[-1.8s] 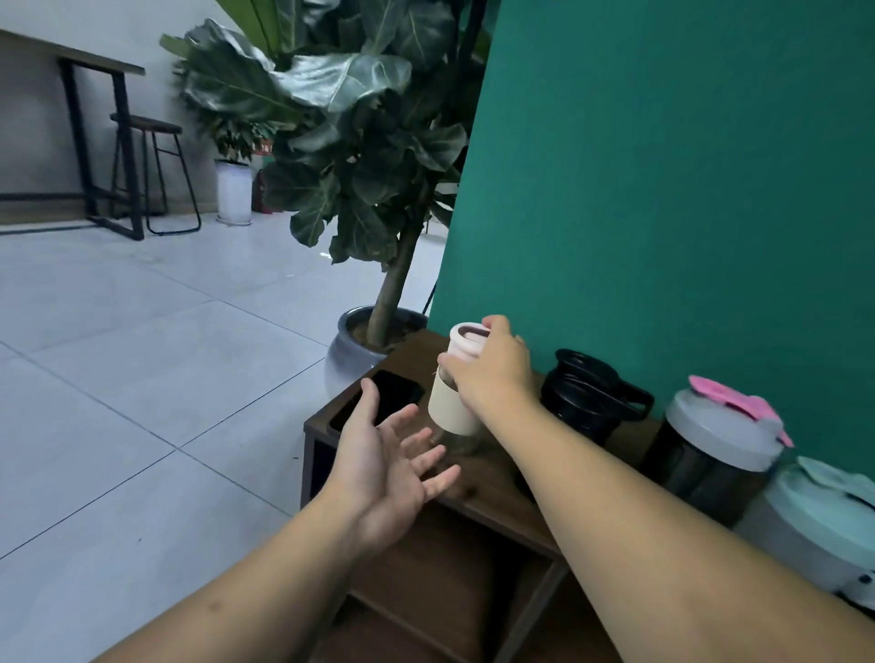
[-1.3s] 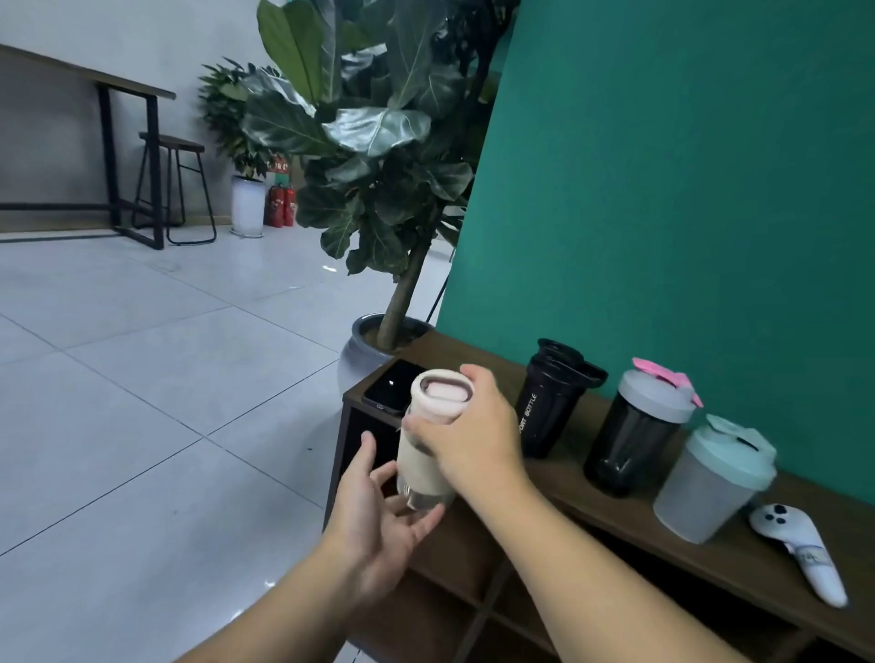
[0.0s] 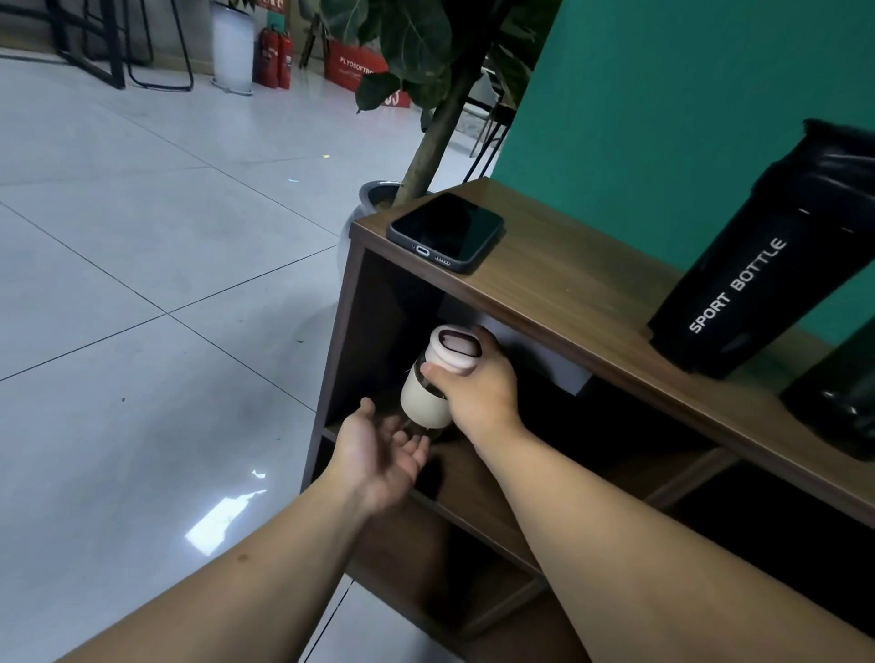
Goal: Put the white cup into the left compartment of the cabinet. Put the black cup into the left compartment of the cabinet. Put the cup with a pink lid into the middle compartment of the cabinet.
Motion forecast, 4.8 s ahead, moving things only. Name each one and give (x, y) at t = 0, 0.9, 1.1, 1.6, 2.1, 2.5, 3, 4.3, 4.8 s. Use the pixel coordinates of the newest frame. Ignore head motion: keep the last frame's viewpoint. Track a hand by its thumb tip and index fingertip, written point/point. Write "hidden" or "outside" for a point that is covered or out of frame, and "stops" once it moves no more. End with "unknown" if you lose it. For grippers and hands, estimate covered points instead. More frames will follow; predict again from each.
black sport bottle cup: (766, 253) (766, 253) (790, 252) outside (512, 498) (511, 441) (516, 429) (532, 438) (532, 438)
dark shaker cup with a pink lid: (837, 396) (837, 396) (837, 396) (837, 396) (837, 396) (837, 396) (837, 396) (812, 351) (684, 617)
left hand: (373, 399)/(412, 414) (689, 234)/(711, 293) (686, 250)/(687, 317) (619, 349)/(641, 394) (433, 495)/(469, 524) (445, 436)/(484, 452) (450, 420)/(486, 439) outside/(855, 408) (731, 657)/outside
right hand: (422, 371)/(451, 337) (845, 133)/outside (793, 159)/(860, 167) outside (516, 484)/(591, 420) (495, 420)/(554, 403) (502, 401)/(557, 394) outside outside

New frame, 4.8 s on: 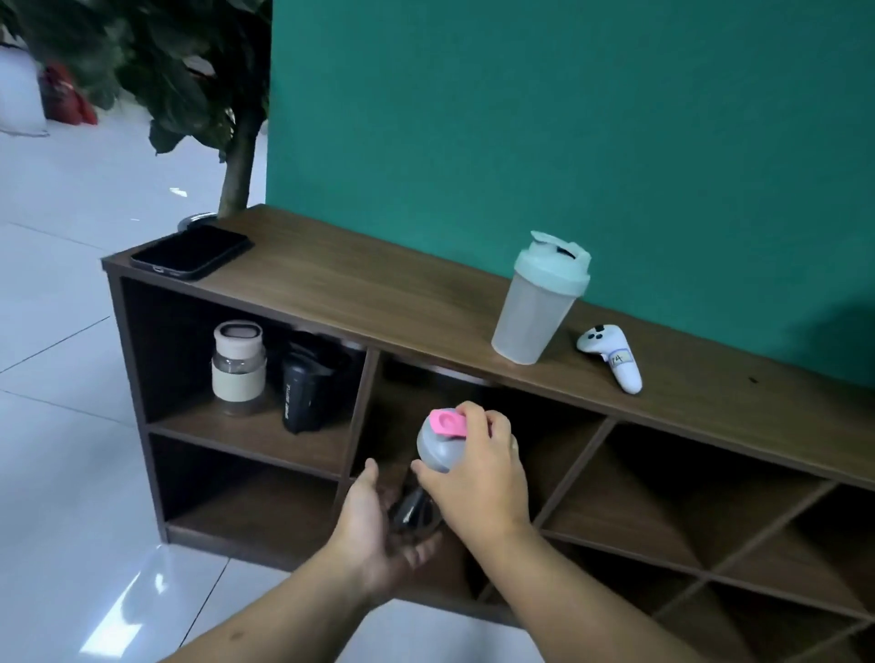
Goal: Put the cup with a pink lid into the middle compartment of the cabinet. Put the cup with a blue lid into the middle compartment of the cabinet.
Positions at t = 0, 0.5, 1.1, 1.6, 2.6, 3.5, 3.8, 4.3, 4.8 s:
dark shaker cup with a pink lid: (432, 469) (433, 407) (431, 399) (420, 395) stops
translucent shaker cup with a blue lid: (539, 298) (539, 298) (539, 298) (539, 298) (498, 494) (487, 426) stops
left hand: (384, 454)/(431, 475) (381, 414)/(409, 434) (404, 414)/(433, 429) (468, 333)/(489, 366) (468, 476)/(509, 504) (456, 415)/(486, 431) (453, 411)/(477, 428) (451, 422)/(471, 432) (443, 424)/(462, 431)
right hand: (415, 460)/(456, 408) (411, 403)/(447, 381) (429, 410)/(445, 388) (516, 258)/(578, 216) (492, 491)/(528, 428) (468, 427)/(511, 398) (468, 431)/(516, 395) (474, 479)/(500, 437) (468, 477)/(502, 446)

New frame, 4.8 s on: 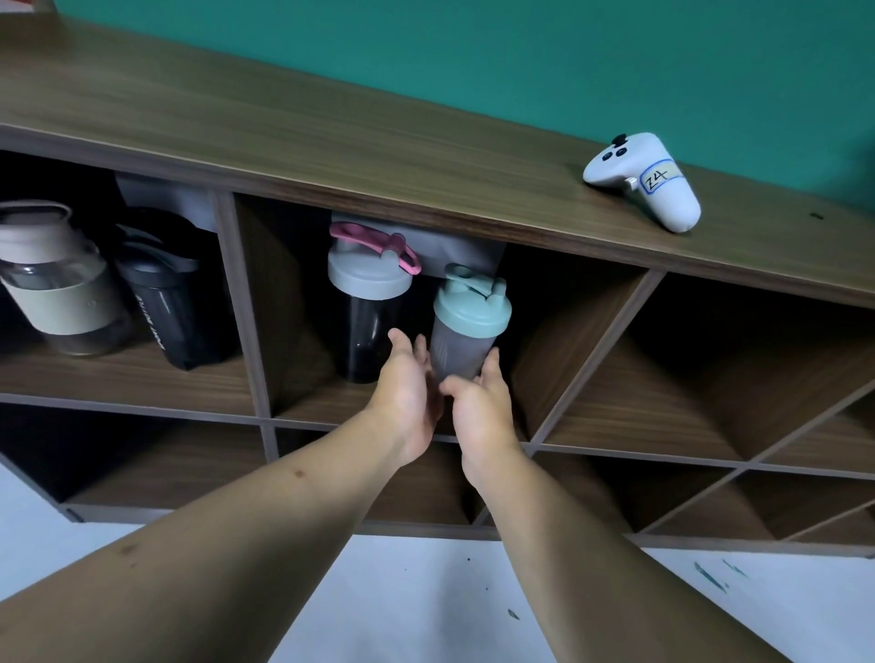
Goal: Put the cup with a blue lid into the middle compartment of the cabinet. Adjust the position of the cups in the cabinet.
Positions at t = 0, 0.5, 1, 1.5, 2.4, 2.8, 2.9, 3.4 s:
left hand: (394, 329)/(427, 337) (305, 316)/(342, 330) (313, 326)/(350, 323) (32, 345)/(131, 367) (96, 278)/(152, 289) (85, 286)/(148, 283) (76, 299)/(133, 294) outside/(57, 287)
right hand: (439, 396)/(483, 349) (351, 377)/(391, 310) (361, 393)/(405, 313) (145, 412)/(142, 367) (137, 351)/(214, 286) (126, 365)/(218, 306) (141, 376)/(200, 333) (11, 367)/(106, 294)

